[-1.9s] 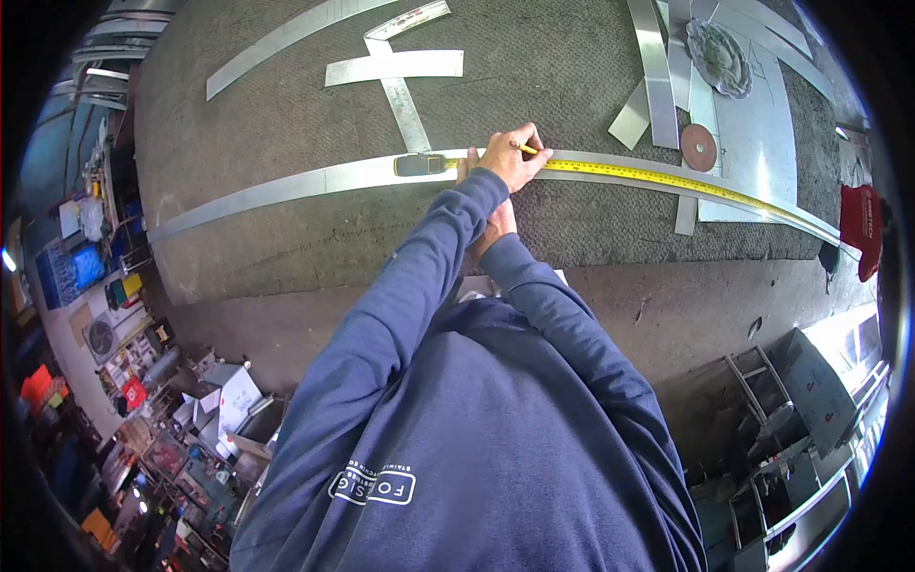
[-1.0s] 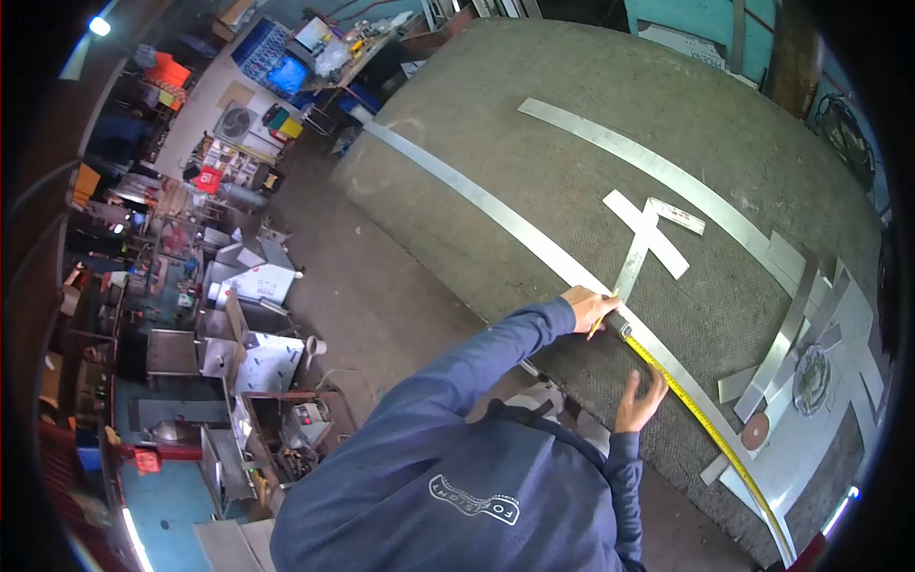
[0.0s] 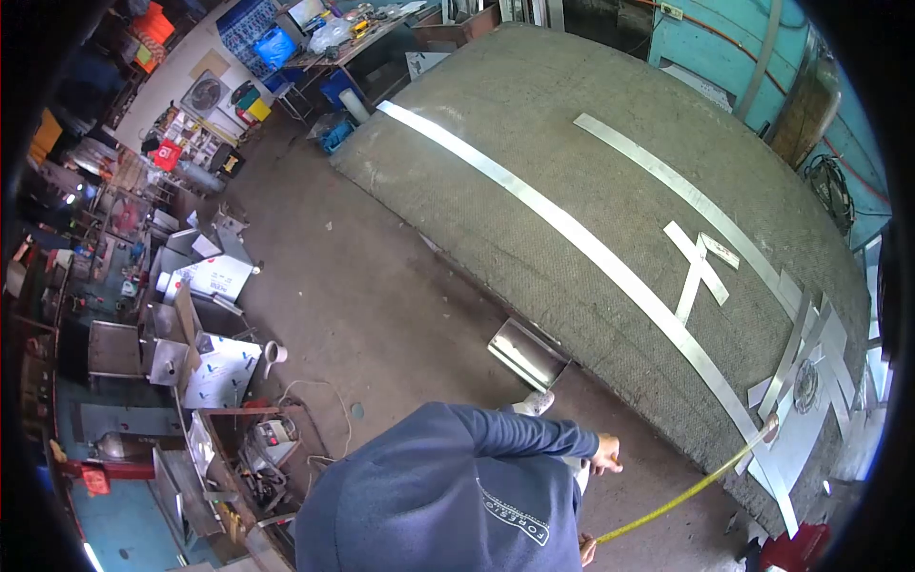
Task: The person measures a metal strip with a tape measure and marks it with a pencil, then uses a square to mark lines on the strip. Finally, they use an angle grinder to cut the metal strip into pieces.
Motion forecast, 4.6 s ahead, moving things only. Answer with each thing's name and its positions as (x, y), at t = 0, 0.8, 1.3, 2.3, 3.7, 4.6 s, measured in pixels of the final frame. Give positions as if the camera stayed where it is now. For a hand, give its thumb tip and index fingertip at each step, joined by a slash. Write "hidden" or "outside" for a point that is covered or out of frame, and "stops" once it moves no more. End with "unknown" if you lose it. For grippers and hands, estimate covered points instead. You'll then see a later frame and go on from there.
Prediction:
yellow tape measure: (588, 545) outside (606, 353) (635, 297) (670, 336) (671, 337)
yellow pencil: (605, 390) (469, 305) (476, 285) (488, 252) (572, 247) (572, 250)
left hand: (620, 467)/(605, 468) (499, 300)/(503, 311) (447, 156)/(447, 160) (500, 234)/(494, 225) (590, 247)/(583, 240) (589, 247)/(582, 239)
right hand: (598, 535)/(586, 530) outside/(549, 569) (601, 317)/(605, 320) (627, 272)/(636, 266) (670, 320)/(674, 317) (671, 323)/(674, 317)

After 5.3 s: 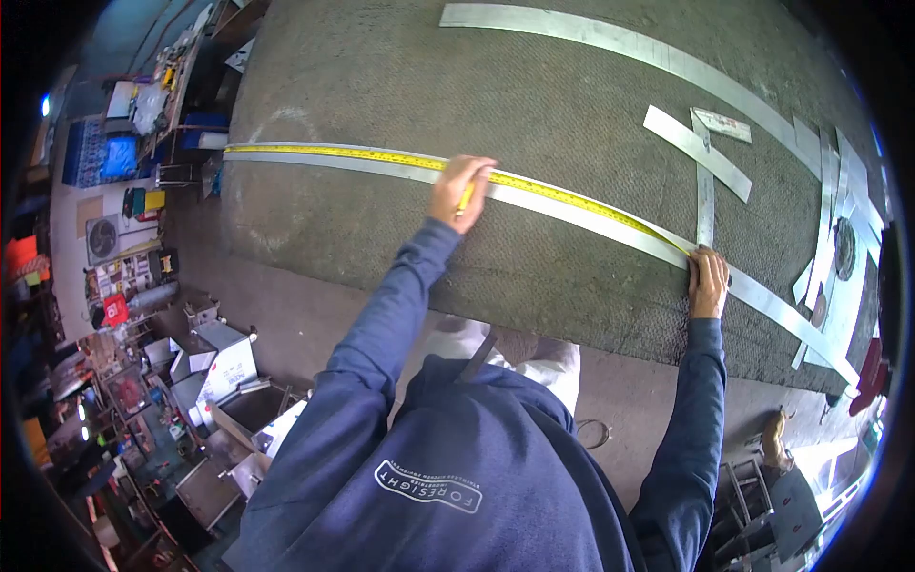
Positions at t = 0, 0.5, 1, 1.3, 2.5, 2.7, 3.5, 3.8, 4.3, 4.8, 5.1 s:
yellow tape measure: (698, 272) (702, 274) (702, 274) (702, 274) (702, 274) (702, 274) (702, 274) (702, 274) (679, 254) (663, 275) (730, 332)
yellow pencil: (465, 199) (430, 224) (315, 186) (287, 165) (308, 172) (308, 172) (279, 165) (302, 164) (292, 163) (439, 324) (439, 277)
left hand: (488, 166)/(489, 157) (449, 190)/(438, 159) (326, 160)/(332, 155) (302, 152)/(299, 148) (323, 156)/(311, 155) (321, 161)/(310, 158) (292, 142)/(293, 133) (301, 148)/(301, 137) (284, 152)/(286, 145) (432, 306)/(432, 303) (429, 267)/(434, 263)
right hand: (695, 256)/(698, 250) (585, 221)/(602, 189) (477, 194)/(480, 163) (476, 193)/(479, 161) (475, 191)/(482, 161) (476, 192)/(482, 162) (477, 196)/(484, 165) (583, 232)/(608, 203) (647, 277)/(674, 242) (653, 285)/(659, 268) (725, 337)/(730, 327)

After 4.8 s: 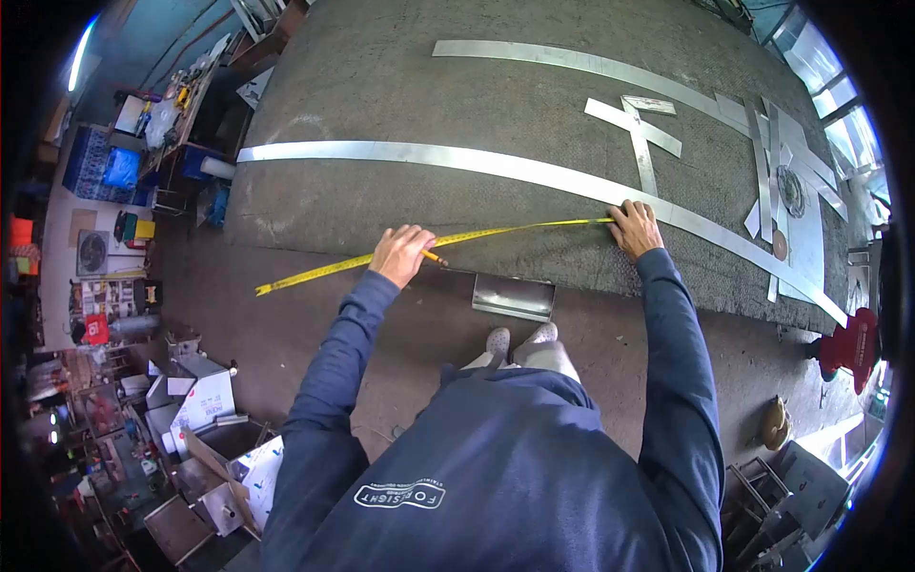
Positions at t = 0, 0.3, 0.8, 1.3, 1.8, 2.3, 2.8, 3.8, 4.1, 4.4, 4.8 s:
yellow tape measure: (620, 222) (696, 266) (733, 263) (737, 255) (737, 258) (742, 263) (742, 266) (735, 262) (733, 263) (738, 268) (743, 268)
yellow pencil: (432, 257) (431, 225) (501, 165) (506, 158) (505, 159) (513, 153) (512, 151) (502, 148) (503, 148) (509, 151) (511, 151)
left hand: (426, 240)/(426, 237) (422, 216)/(427, 212) (496, 163)/(490, 155) (501, 154)/(501, 146) (515, 171)/(507, 165) (510, 163)/(506, 157) stops
right hand: (611, 220)/(613, 205) (688, 255)/(690, 249) (730, 244)/(734, 249) (732, 234)/(735, 238) (729, 232)/(734, 237) (728, 236)/(736, 240) stops

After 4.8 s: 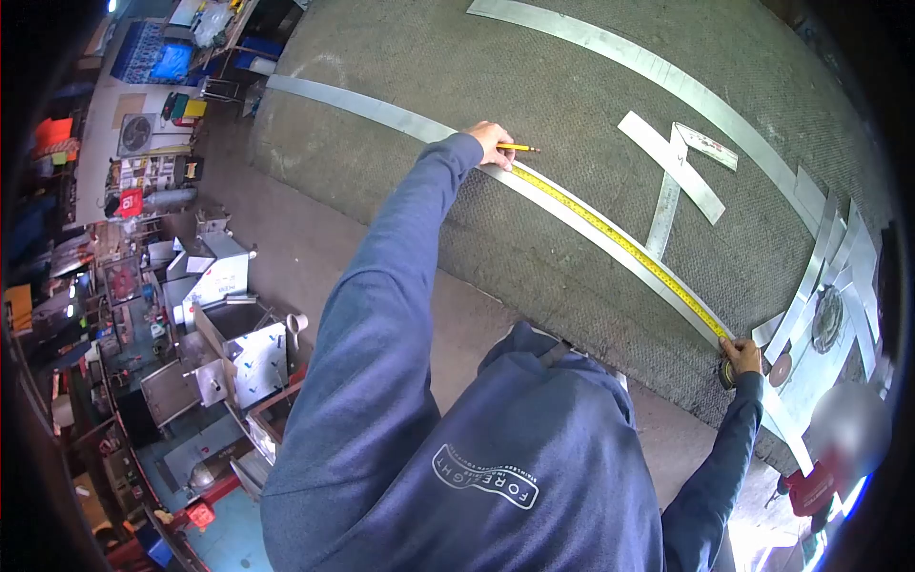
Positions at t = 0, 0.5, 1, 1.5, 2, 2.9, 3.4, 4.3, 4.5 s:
yellow tape measure: (731, 369) (729, 366) (720, 368) (715, 369) (715, 370) (715, 369) (717, 348) (731, 324) (728, 335)
yellow pencil: (516, 147) (514, 145) (498, 132) (673, 313) (693, 340) (683, 332) (538, 382) hidden hidden
left hand: (506, 165)/(508, 156) (510, 168)/(510, 154) (522, 125)/(521, 136) (696, 309)/(694, 301) (707, 332)/(705, 325) (702, 331)/(696, 326) (554, 367)/(549, 363) (507, 467)/(515, 470) (485, 449)/(485, 454)
right hand: (722, 337)/(733, 343) (720, 337)/(729, 344) (720, 336)/(729, 341) (721, 337)/(729, 342) (722, 336)/(730, 343) (722, 335)/(730, 341) (718, 332)/(733, 333) (724, 323)/(731, 316) (725, 335)/(729, 327)

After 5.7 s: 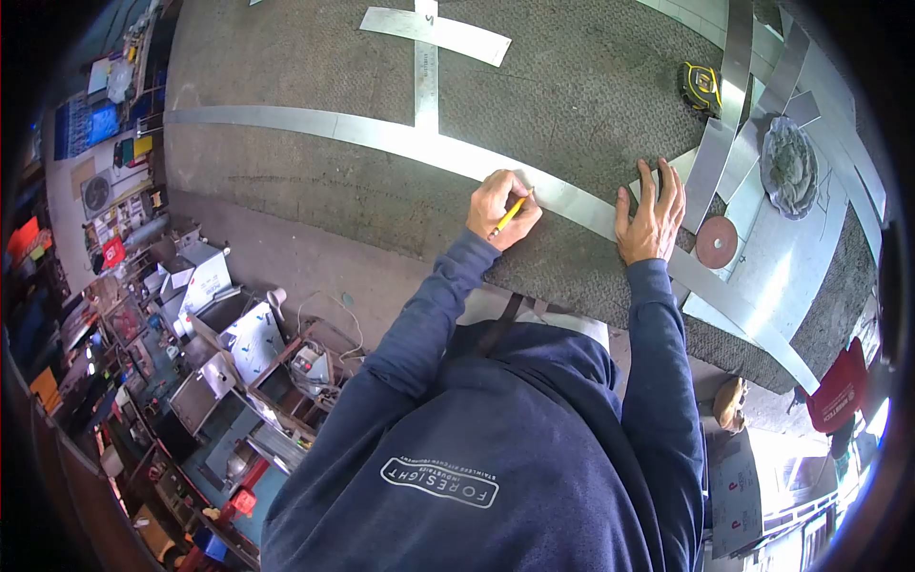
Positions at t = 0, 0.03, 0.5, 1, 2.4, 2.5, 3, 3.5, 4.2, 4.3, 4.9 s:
yellow pencil: (510, 214) (510, 213) (460, 177) outside (631, 400) (606, 403) (581, 457) (680, 443) (694, 420) (692, 423) (692, 438)
metal try square: (426, 50) (426, 50) (426, 50) outside (701, 401) (684, 377) (607, 404) (727, 402) (732, 382) (731, 381) (732, 401)
long metal strip: (436, 152) (436, 152) (436, 152) (436, 152) (436, 152) (436, 152) (596, 159) (631, 219) (652, 263) (654, 268) (677, 295)
left hand: (530, 194)/(518, 188) (530, 193)/(517, 188) (487, 143)/(492, 137) (452, 4)/outside (647, 410)/(676, 376) (626, 406)/(637, 377) (595, 446)/(583, 441) (692, 435)/(690, 429) (713, 417)/(705, 397) (712, 419)/(702, 398) (710, 433)/(704, 411)
right hand: (626, 187)/(644, 157) (627, 187)/(643, 157) (627, 188)/(646, 158) (632, 289)/(649, 279) (702, 442)/(679, 420) (708, 433)/(687, 411) (771, 360)/(792, 341) (769, 377)/(765, 371) (749, 379)/(729, 388) (748, 377)/(727, 389) (752, 400)/(730, 416)

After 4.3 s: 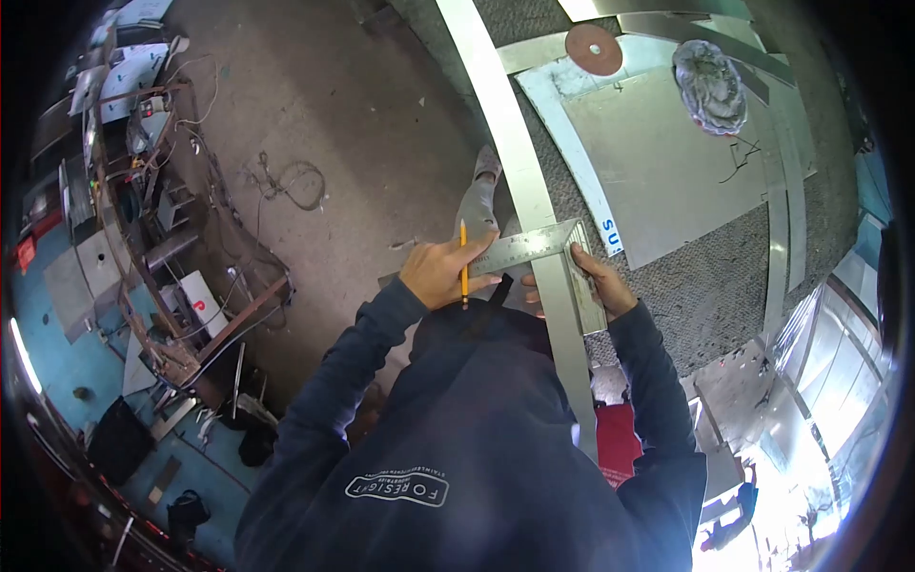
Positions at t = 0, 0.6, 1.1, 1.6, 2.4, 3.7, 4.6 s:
yellow pencil: (463, 263) (455, 262) (446, 237) (485, 234) (504, 222) (268, 173) (216, 81)
metal try square: (546, 242) (542, 238) (542, 240) (544, 234) (555, 241) (300, 68) (260, 0)
long metal strip: (508, 129) (516, 144) (514, 139) (514, 135) (516, 126) outside outside
left hand: (495, 279)/(495, 228) (487, 283)/(493, 220) (468, 216)/(466, 203) (500, 245)/(507, 205) (511, 230)/(514, 217) (291, 175)/(271, 154) (243, 72)/(226, 68)
right hand: (576, 240)/(535, 254) (582, 243)/(531, 268) (586, 236)/(530, 273) (581, 240)/(530, 268) (585, 242)/(541, 270) (614, 96)/(637, 78) outside

